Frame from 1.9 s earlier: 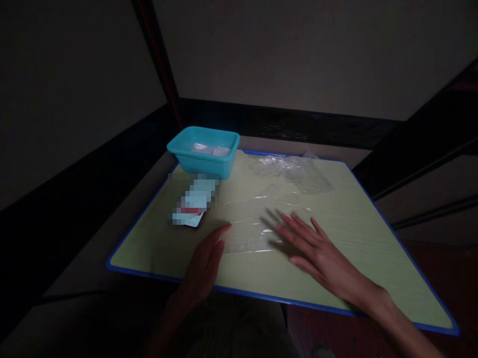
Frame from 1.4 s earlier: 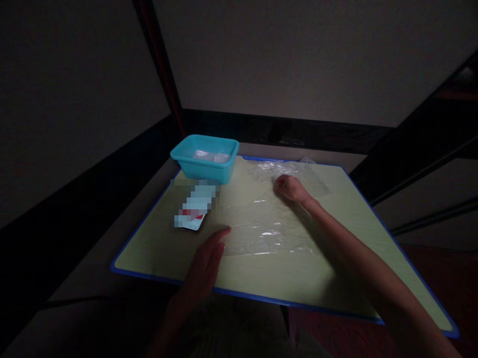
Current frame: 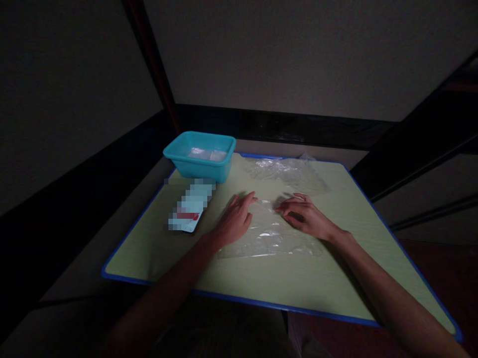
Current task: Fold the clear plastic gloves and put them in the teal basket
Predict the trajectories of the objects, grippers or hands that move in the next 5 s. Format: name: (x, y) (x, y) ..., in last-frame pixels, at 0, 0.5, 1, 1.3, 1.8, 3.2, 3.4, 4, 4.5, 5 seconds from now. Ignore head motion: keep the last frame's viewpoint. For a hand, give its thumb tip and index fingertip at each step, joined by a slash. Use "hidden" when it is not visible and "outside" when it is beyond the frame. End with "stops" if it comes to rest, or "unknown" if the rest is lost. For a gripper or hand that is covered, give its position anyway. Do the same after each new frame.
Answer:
clear plastic glove: (264, 229) (263, 229) (264, 228) (266, 228) (267, 228) (264, 226) (264, 229) (262, 243) (266, 250) (264, 246)
left hand: (248, 215)/(258, 195) (252, 217)/(259, 194) (251, 217)/(260, 196) (251, 217)/(261, 198) (247, 219)/(258, 211) (216, 225)/(227, 213) (214, 236)/(225, 224) (224, 273)/(241, 262) (244, 283)/(262, 270) (243, 209)/(245, 186)
right hand: (284, 216)/(282, 220) (269, 221)/(265, 204) (276, 216)/(272, 202) (295, 204)/(284, 198) (296, 199)/(286, 204) (214, 309)/(219, 264) (226, 328)/(226, 280) outside/(256, 304) (303, 304)/(284, 274) (287, 212)/(275, 202)

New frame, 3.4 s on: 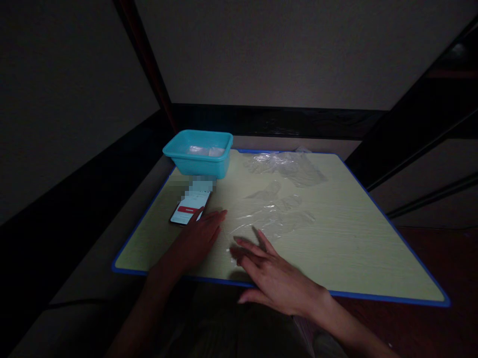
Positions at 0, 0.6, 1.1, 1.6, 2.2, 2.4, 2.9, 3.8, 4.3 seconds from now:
clear plastic glove: (265, 219) (264, 231) (267, 236) (266, 236) (264, 226) stops
left hand: (217, 228)/(228, 217) (230, 260)/(244, 250) (249, 268)/(265, 255) (243, 202)/(245, 180) (234, 196)/(239, 176) (232, 196)/(239, 178) (248, 205)/(262, 192) (257, 222)/(280, 221) (258, 226)/(280, 229)
right hand: (235, 308)/(231, 267) (287, 330)/(261, 286) (304, 280)/(285, 257) (286, 202)/(274, 193) (288, 194)/(272, 180) (291, 197)/(276, 183) (293, 201)/(273, 187) (280, 198)/(262, 184) (276, 193)/(260, 180)

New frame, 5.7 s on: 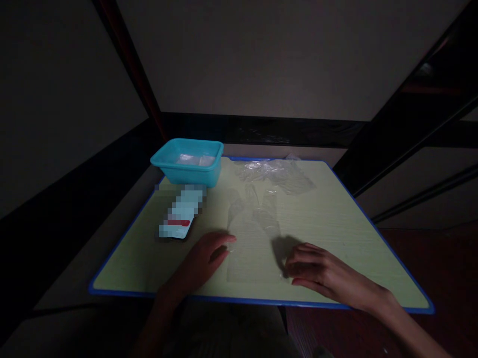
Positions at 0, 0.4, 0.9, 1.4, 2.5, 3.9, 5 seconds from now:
left hand: (224, 250)/(234, 242) (226, 266)/(234, 240) (228, 280)/(236, 242) (228, 234)/(233, 217) (235, 241)/(237, 219) (226, 242)/(236, 230) (230, 285)/(237, 244)
right hand: (291, 284)/(287, 283) (288, 286)/(290, 288) (286, 277)/(286, 281) (288, 284)/(287, 286) (232, 237)/(229, 210) (275, 260)/(273, 258) (293, 268)/(291, 278)

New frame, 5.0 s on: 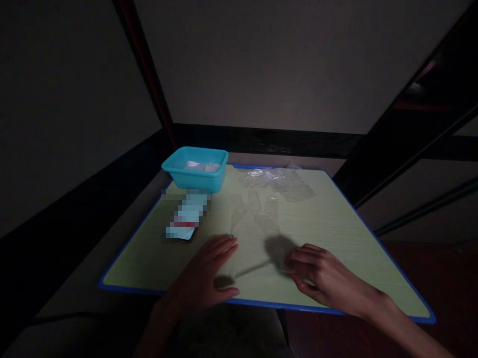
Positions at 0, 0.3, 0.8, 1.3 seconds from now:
left hand: (231, 287)/(239, 246) (237, 272)/(249, 249) (241, 257)/(254, 251) (241, 257)/(255, 251)
right hand: (292, 270)/(291, 281) (296, 264)/(290, 270) (295, 285)/(285, 257) (281, 268)/(284, 275)

